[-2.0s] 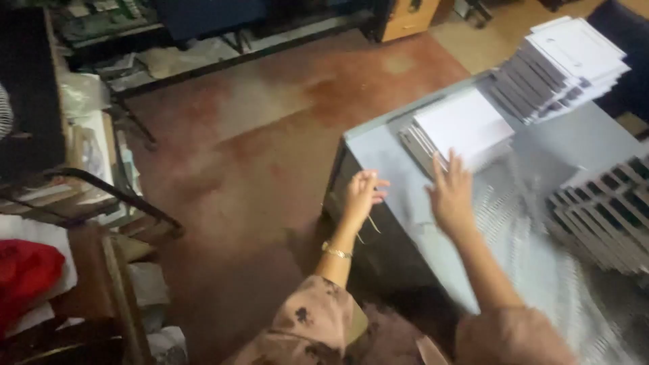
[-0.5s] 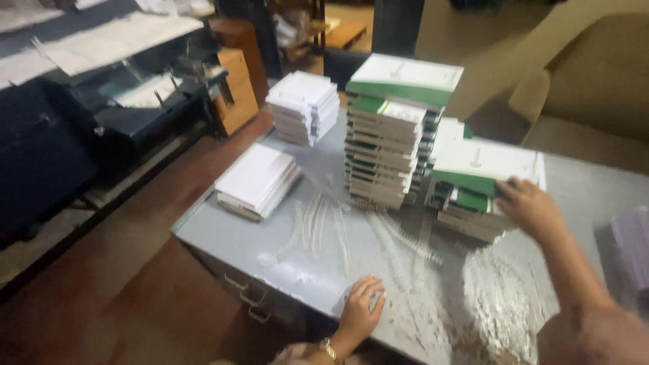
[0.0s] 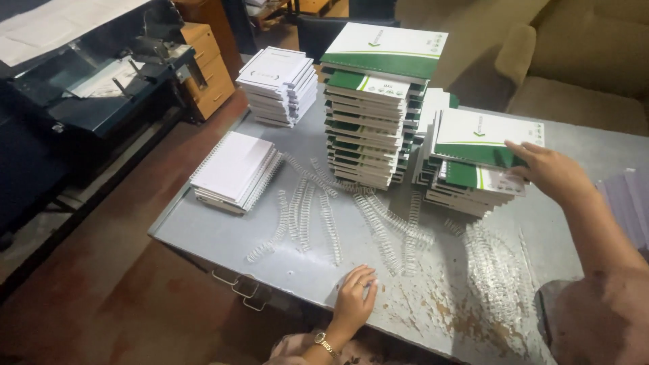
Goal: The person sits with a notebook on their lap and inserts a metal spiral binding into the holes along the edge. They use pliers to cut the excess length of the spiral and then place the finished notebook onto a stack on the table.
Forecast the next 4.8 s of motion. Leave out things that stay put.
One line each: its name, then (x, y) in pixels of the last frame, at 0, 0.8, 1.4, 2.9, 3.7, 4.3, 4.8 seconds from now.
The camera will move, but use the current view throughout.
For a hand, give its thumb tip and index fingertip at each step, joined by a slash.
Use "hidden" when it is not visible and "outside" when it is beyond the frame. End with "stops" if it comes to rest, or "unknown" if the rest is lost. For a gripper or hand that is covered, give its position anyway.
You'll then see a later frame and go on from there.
punched notebook with green and white cover and lined pages: (489, 139) (492, 129) (457, 257) (425, 321) (372, 344) (379, 337) (415, 361)
white punched cover sheet: hidden hidden hidden hidden (385, 340) (472, 339) outside
left hand: (375, 282)/(376, 277) (373, 283)/(375, 276) (378, 324)/(399, 309) (407, 333)/(403, 311) (337, 329)/(367, 327) (360, 326)/(380, 331) (386, 333)/(409, 342)
right hand: (509, 170)/(506, 142) (543, 163)/(524, 141) (510, 333)/(494, 308) outside/(448, 343) outside outside/(499, 346) outside

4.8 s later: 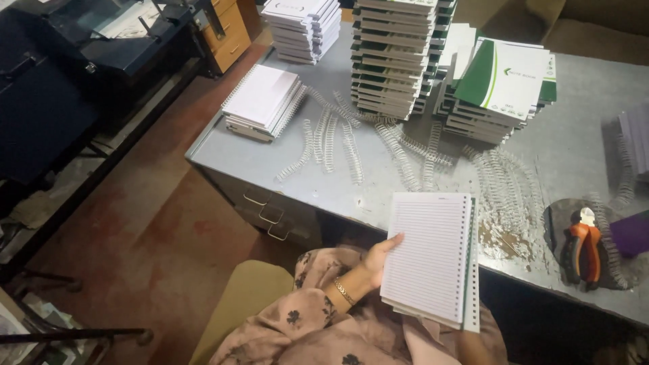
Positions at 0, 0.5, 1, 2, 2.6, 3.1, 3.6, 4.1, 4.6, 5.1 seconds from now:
punched notebook with green and white cover and lined pages: (428, 257) (429, 260) (450, 227) (442, 216) (439, 212) (429, 245) (428, 234) (427, 230) (414, 226) (411, 226)
small metal wire piece: hidden hidden hidden hidden hidden hidden (500, 246) (515, 249) (380, 246) (370, 243)
left hand: (403, 236)/(423, 244) (406, 228)/(416, 227) (404, 248)/(397, 233) (400, 214)/(398, 190) (390, 210)/(386, 199) (384, 243)/(384, 243) (386, 239)/(381, 239) (375, 222)/(377, 236) (370, 247)/(375, 249) (372, 250)/(378, 252)
right hand: (443, 325)/(447, 300) (453, 272)/(447, 263) (446, 254)/(465, 240) (463, 248)/(489, 236) (469, 245)/(484, 231) (467, 279)/(482, 265) (505, 248)/(509, 244) (514, 258)/(518, 252) (388, 246)/(383, 244) (375, 244)/(373, 241)

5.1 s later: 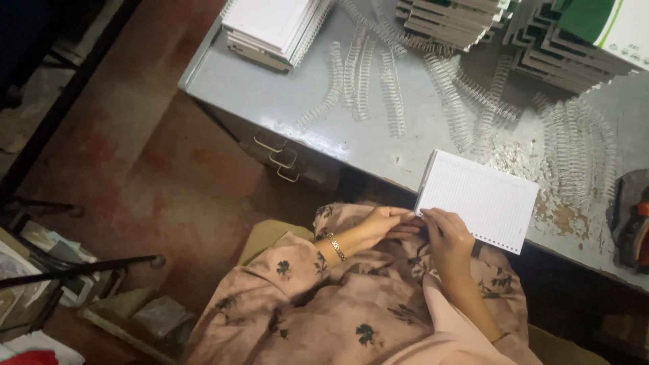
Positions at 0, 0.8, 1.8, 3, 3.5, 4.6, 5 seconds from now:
punched notebook with green and white cover and lined pages: (478, 201) (479, 201) (487, 199) (503, 210) (504, 209) (498, 206) (497, 209)
small metal wire piece: (420, 213) (421, 213) (478, 221) (540, 254) (539, 253) (531, 251) (532, 252)
left hand: (414, 215)/(418, 215) (415, 214)/(417, 216) (419, 228)/(418, 223) (512, 263)/(503, 248) (510, 262)/(500, 250) stops
right hand: (425, 215)/(423, 212) (427, 216)/(424, 212) (487, 227)/(485, 230) (549, 258)/(542, 255) (545, 258)/(542, 253) (533, 256)/(536, 251) (533, 256)/(537, 252)

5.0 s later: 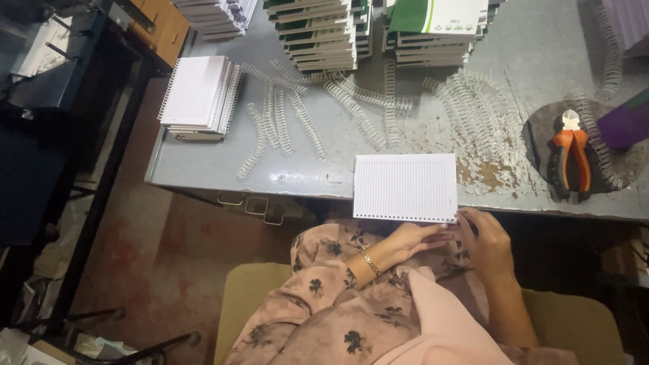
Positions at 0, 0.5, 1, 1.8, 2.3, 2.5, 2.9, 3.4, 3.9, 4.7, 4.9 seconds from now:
punched notebook with green and white cover and lined pages: (406, 188) (405, 186) (403, 188) (404, 185) (413, 162) (416, 155) (417, 154) (414, 154) (413, 158) (432, 157) (433, 166)
small metal wire piece: (455, 215) (455, 213) (453, 216) (453, 215) (472, 213) (468, 213) (463, 217) (469, 216) (471, 216) (478, 214) (488, 217)
left hand: (449, 229)/(445, 222) (447, 228)/(444, 222) (448, 228)/(443, 224) (448, 229)/(444, 223) (448, 219)/(451, 225) (448, 215)/(451, 231) (447, 217)/(452, 229) (447, 219)/(454, 228) (445, 223)/(451, 238) (442, 217)/(450, 229) (437, 216)/(444, 223)
right hand: (457, 218)/(460, 213) (457, 217)/(457, 211) (456, 219)/(457, 214) (457, 217)/(456, 214) (482, 217)/(485, 215) (480, 216)/(481, 214) (473, 223)/(474, 215) (480, 214)/(484, 211) (484, 217)/(489, 212) (490, 216)/(485, 214) (501, 218)/(496, 215)

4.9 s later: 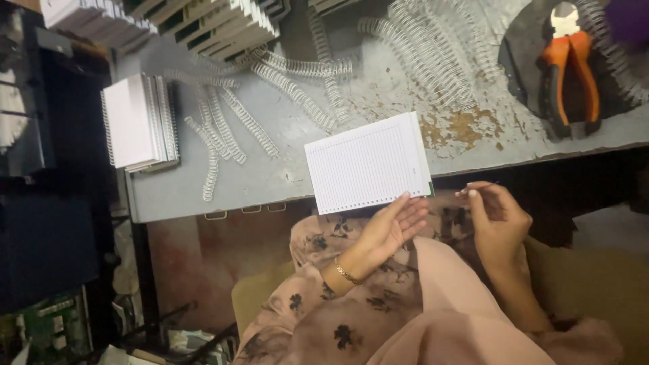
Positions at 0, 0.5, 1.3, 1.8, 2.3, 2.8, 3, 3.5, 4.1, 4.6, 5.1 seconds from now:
small metal wire piece: (459, 193) (464, 193) (452, 197) (423, 198) (412, 196) (412, 194) (414, 194) stops
right hand: (475, 191)/(468, 189) (469, 193)/(469, 192) (464, 200)/(457, 195) (432, 206)/(427, 198) (424, 203)/(419, 195) (425, 198)/(419, 198) (425, 197)/(418, 196) (428, 197)/(419, 195) (434, 197)/(425, 193) (430, 193)/(421, 192) (426, 191)/(422, 189)

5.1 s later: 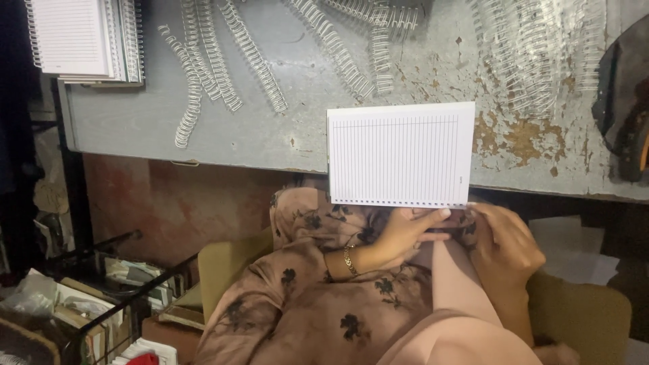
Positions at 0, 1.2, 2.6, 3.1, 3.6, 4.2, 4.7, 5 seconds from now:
punched notebook with green and white cover and lined pages: (401, 155) (401, 158) (390, 164) (390, 172) (392, 165) (386, 170) stops
small metal wire piece: (463, 206) (470, 211) (464, 205) (339, 203) (337, 194) stops
left hand: (447, 215)/(449, 215) (447, 211)/(452, 204) (322, 211)/(335, 208) (332, 197)/(337, 194) (326, 182)/(338, 181) (322, 199)/(328, 189) (329, 195)/(330, 187) (331, 192)/(330, 188)
right hand: (475, 210)/(471, 207) (481, 214)/(479, 209) (470, 204)/(479, 201) (347, 207)/(347, 199) (348, 204)/(347, 198) (349, 209)/(348, 201) (338, 208)/(340, 203) (337, 208)/(341, 204)

